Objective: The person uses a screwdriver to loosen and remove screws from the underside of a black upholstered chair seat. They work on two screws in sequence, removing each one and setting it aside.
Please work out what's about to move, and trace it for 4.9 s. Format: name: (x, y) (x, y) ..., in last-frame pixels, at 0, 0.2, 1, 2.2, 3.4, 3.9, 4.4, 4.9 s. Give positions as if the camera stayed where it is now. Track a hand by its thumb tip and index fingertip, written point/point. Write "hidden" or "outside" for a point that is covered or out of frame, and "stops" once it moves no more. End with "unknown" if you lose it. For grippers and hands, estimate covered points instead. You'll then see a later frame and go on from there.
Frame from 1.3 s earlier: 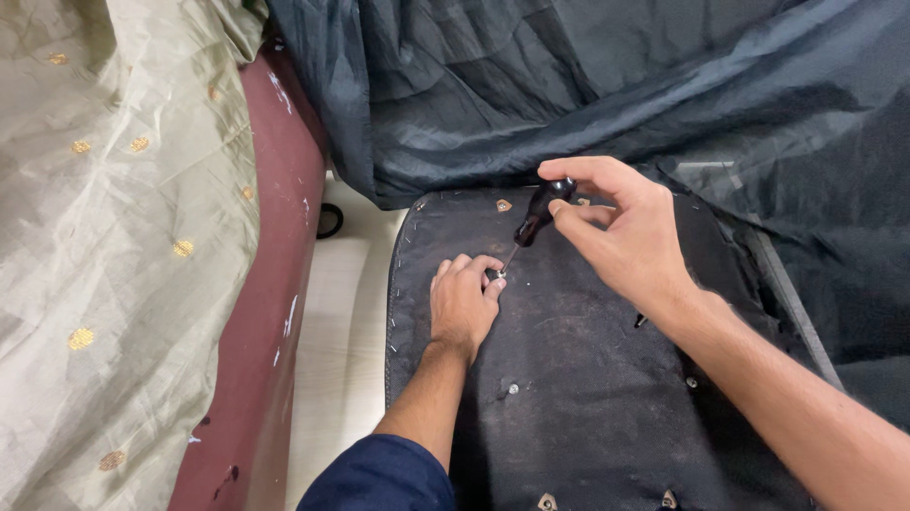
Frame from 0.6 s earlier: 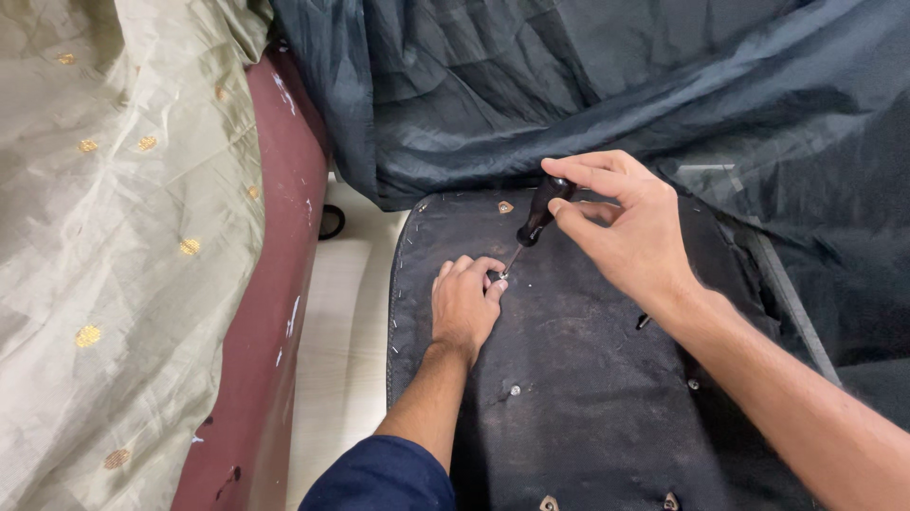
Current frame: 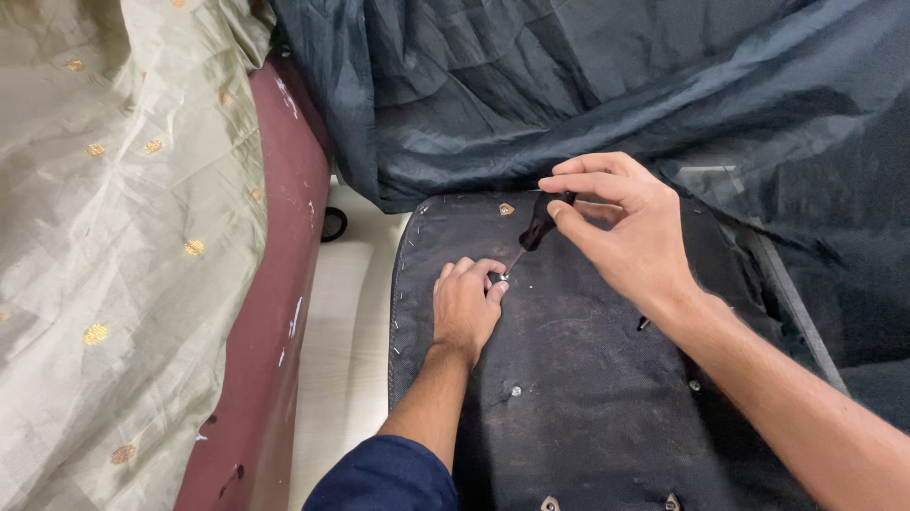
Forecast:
black-handled screwdriver: (537, 227) (541, 224) (534, 224) (547, 227) (642, 366) stops
left hand: (504, 286)/(502, 271) (503, 286)/(501, 270) (503, 286)/(501, 269) (503, 284)/(502, 268) (518, 273)/(501, 269) (513, 284)/(505, 271) (520, 276)/(505, 268) (515, 284)/(505, 256)
right hand: (556, 205)/(544, 178) (568, 202)/(555, 164) (562, 203)/(544, 162) (557, 212)/(547, 175) (590, 299)/(576, 305) (597, 299)/(578, 304) stops

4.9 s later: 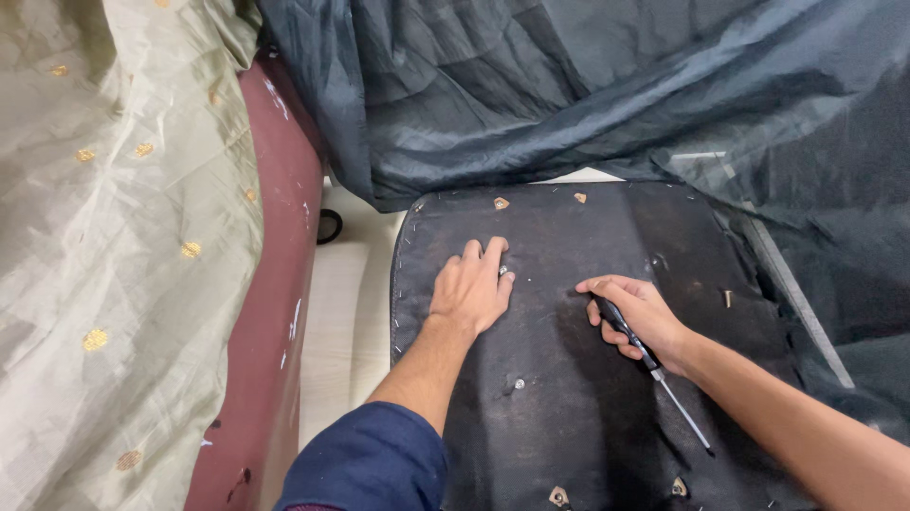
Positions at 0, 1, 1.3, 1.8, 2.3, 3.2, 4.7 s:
left hand: (511, 277)/(500, 249) (505, 279)/(505, 264) (506, 270)/(491, 269) (504, 276)/(506, 260) (510, 271)/(489, 272) (503, 275)/(498, 260) (497, 271)/(493, 263)

